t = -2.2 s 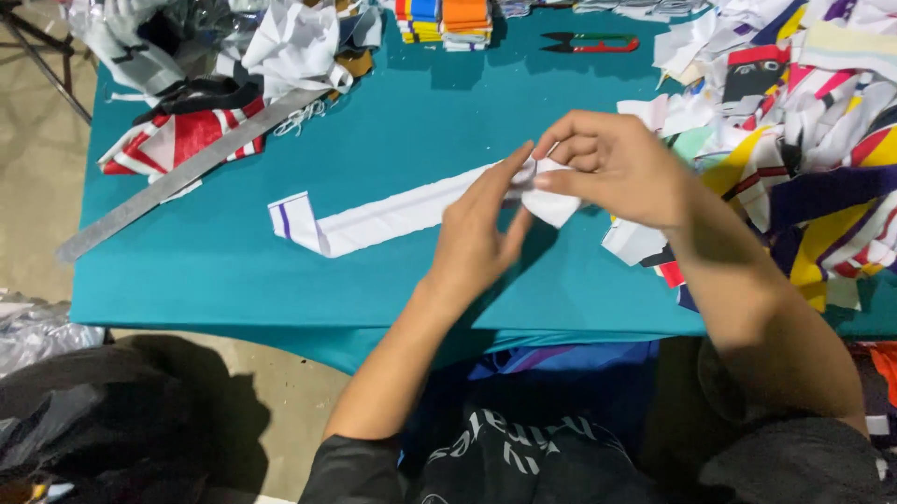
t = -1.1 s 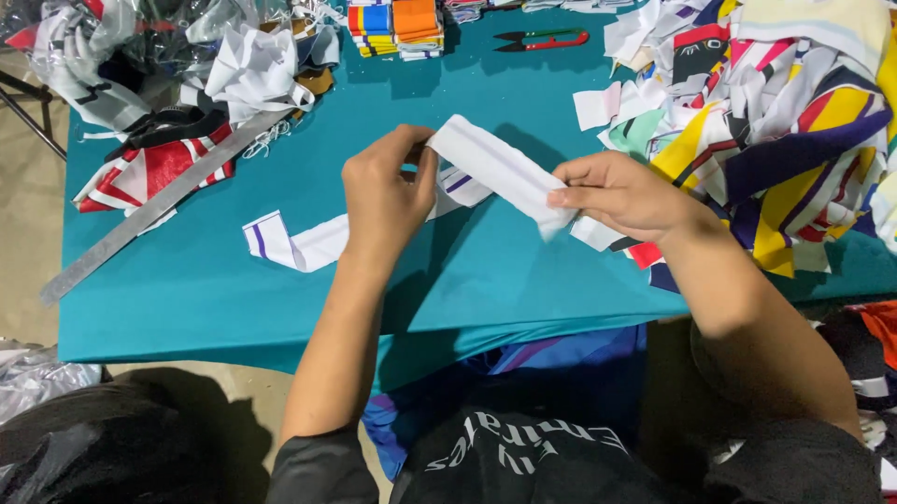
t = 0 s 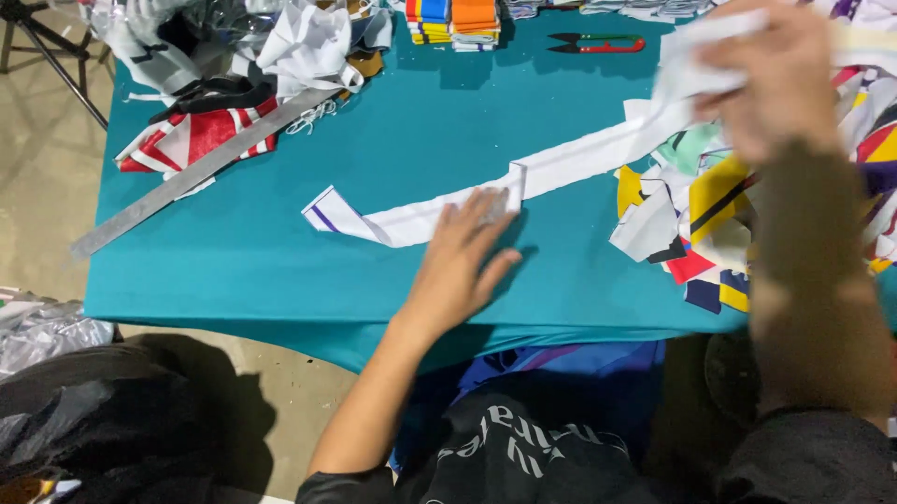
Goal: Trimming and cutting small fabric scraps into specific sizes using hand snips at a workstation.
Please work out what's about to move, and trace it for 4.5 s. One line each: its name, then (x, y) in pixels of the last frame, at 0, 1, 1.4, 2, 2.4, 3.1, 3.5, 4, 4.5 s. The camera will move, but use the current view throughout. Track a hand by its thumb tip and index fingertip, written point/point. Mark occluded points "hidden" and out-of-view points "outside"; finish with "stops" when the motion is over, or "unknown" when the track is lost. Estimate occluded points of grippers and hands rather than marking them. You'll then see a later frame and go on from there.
white fabric strip with purple stripe: (540, 174) (487, 187) (478, 192) (471, 194) (417, 216) (463, 152) (474, 159) (489, 197) (494, 189)
left hand: (507, 251)/(503, 205) (361, 232)/(352, 236) (333, 228)/(327, 234) (351, 229)/(340, 215) (340, 227)/(351, 218) (307, 78)/(318, 72) (324, 118)/(328, 118) (360, 185)/(362, 170) (350, 176)/(351, 175)
right hand: (697, 48)/(709, 32) (372, 219)/(370, 216) (359, 229)/(357, 227) (351, 208)/(341, 225) (443, 160)/(434, 141) (590, 216)/(567, 210) (600, 195)/(593, 192) (612, 182)/(596, 172) (629, 163)/(628, 153)

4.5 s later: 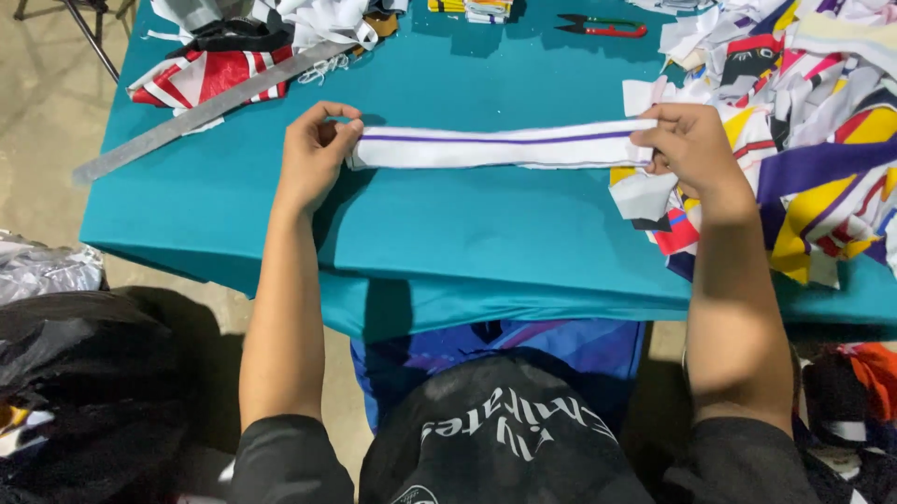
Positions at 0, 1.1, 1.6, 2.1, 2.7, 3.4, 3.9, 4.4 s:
white fabric strip with purple stripe: (498, 147) (502, 124) (506, 124) (500, 147) (404, 177) (522, 127) (525, 113) (521, 113)
left hand: (359, 118)/(360, 118) (362, 129)/(361, 131) (364, 135)/(364, 134) (367, 150)/(374, 154) (363, 145)/(374, 173) (508, 124)/(503, 122) (501, 106)/(491, 111) (496, 113)/(485, 100)
right hand: (629, 135)/(629, 126) (651, 110)/(644, 105) (657, 105)/(654, 103) (624, 101)/(620, 95) (369, 145)/(364, 158) (555, 119)/(539, 114) (561, 115)/(550, 107) (572, 104)/(559, 96)

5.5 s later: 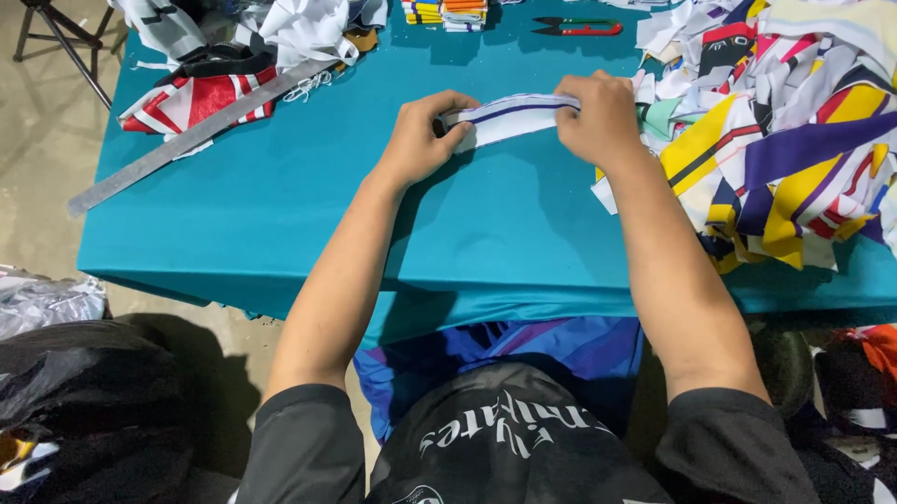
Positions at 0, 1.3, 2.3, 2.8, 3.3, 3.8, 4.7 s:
left hand: (468, 124)/(479, 109) (459, 114)/(474, 104) (447, 115)/(472, 100) (448, 112)/(468, 99) (452, 120)/(465, 101) (446, 112)/(462, 106) (467, 123)/(486, 124)
right hand: (559, 105)/(549, 96) (572, 90)/(555, 97) (539, 106)/(531, 100) (561, 90)/(556, 87) (569, 85)/(565, 87) (566, 91)/(561, 90) (531, 101)/(531, 90)

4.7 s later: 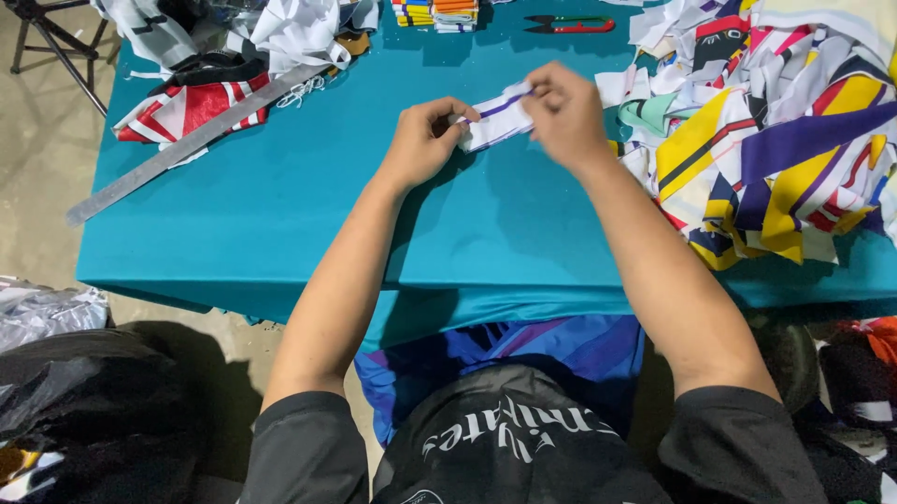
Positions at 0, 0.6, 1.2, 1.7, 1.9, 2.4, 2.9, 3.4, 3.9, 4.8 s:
left hand: (460, 123)/(479, 124) (469, 126)/(482, 120) (461, 132)/(478, 125) (463, 128)/(481, 117) (466, 128)/(477, 121) (464, 142)/(476, 134) (480, 136)/(492, 101) (480, 129)/(490, 114) (474, 123)/(482, 118) (469, 127)/(479, 123)
right hand: (524, 100)/(523, 89) (500, 130)/(490, 118) (505, 129)/(504, 118) (519, 120)/(515, 113) (521, 116)/(514, 111) (509, 134)/(493, 85) (510, 121)/(501, 118) (520, 108)/(507, 109) (516, 105)/(507, 109) (519, 126)/(510, 122)

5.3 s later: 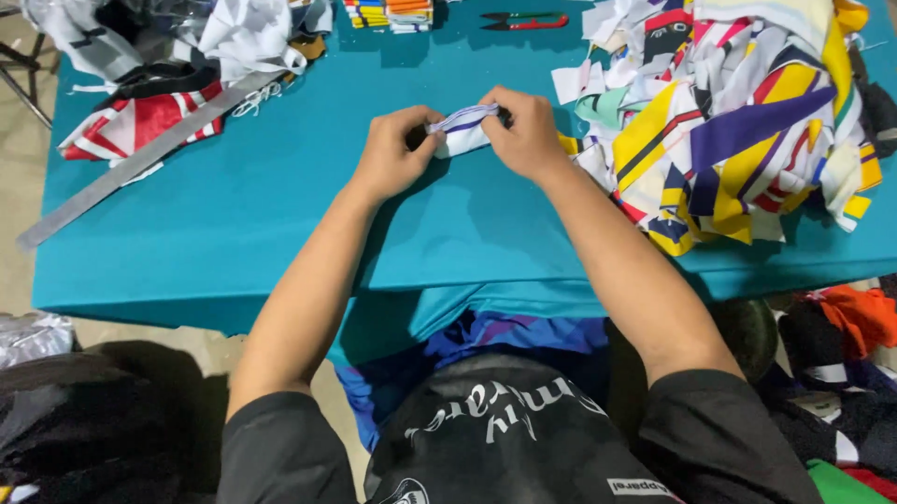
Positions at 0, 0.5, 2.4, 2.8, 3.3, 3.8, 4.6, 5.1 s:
white fabric strip with purple stripe: (462, 130) (489, 121) (490, 149) (482, 153) (478, 138) (482, 125) (493, 125) (489, 116)
left hand: (440, 131)/(447, 129) (261, 3)/outside (501, 135)/(497, 149) (498, 137)/(500, 145) (497, 124)/(480, 139) (483, 119)/(478, 128) (478, 128)/(484, 116) (472, 121)/(471, 115)
right hand: (489, 114)/(479, 118) (500, 98)/(492, 112) (594, 221)/(594, 183) (495, 106)/(501, 73) (490, 123)/(486, 115) (503, 104)/(508, 101) (511, 112)/(508, 111) (514, 113)/(501, 103)

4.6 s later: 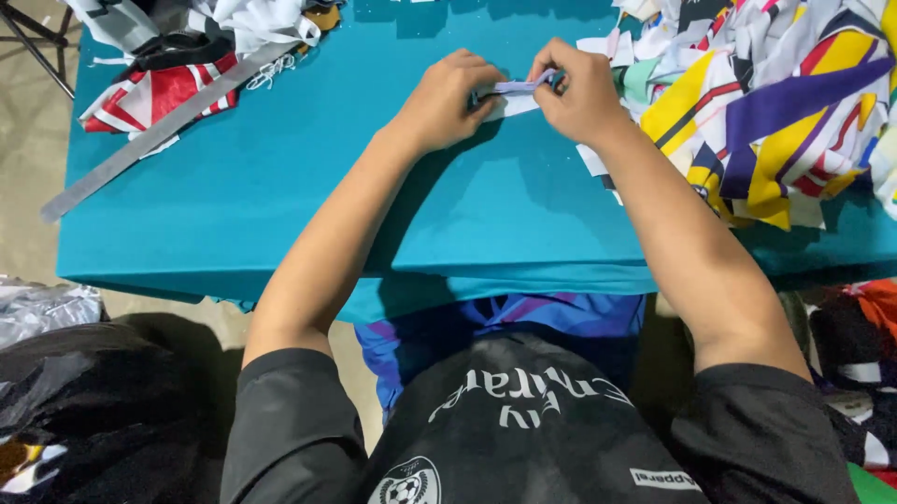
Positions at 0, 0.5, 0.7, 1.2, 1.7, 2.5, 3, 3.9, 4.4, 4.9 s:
left hand: (498, 100)/(505, 87) (492, 91)/(492, 84) (493, 92)/(486, 70) (497, 93)/(484, 87) (497, 98)/(502, 36) (500, 94)/(501, 85) (494, 85)/(503, 79) (505, 96)/(510, 108) (501, 103)/(511, 90) (516, 110)/(511, 95)
right hand: (534, 82)/(531, 81) (538, 84)/(524, 73) (535, 81)/(519, 68) (535, 77)/(525, 70) (532, 86)/(523, 71) (535, 80)/(529, 75) (536, 79)/(522, 73) (518, 96)/(521, 91) (518, 104)/(506, 78) (514, 102)/(515, 92)

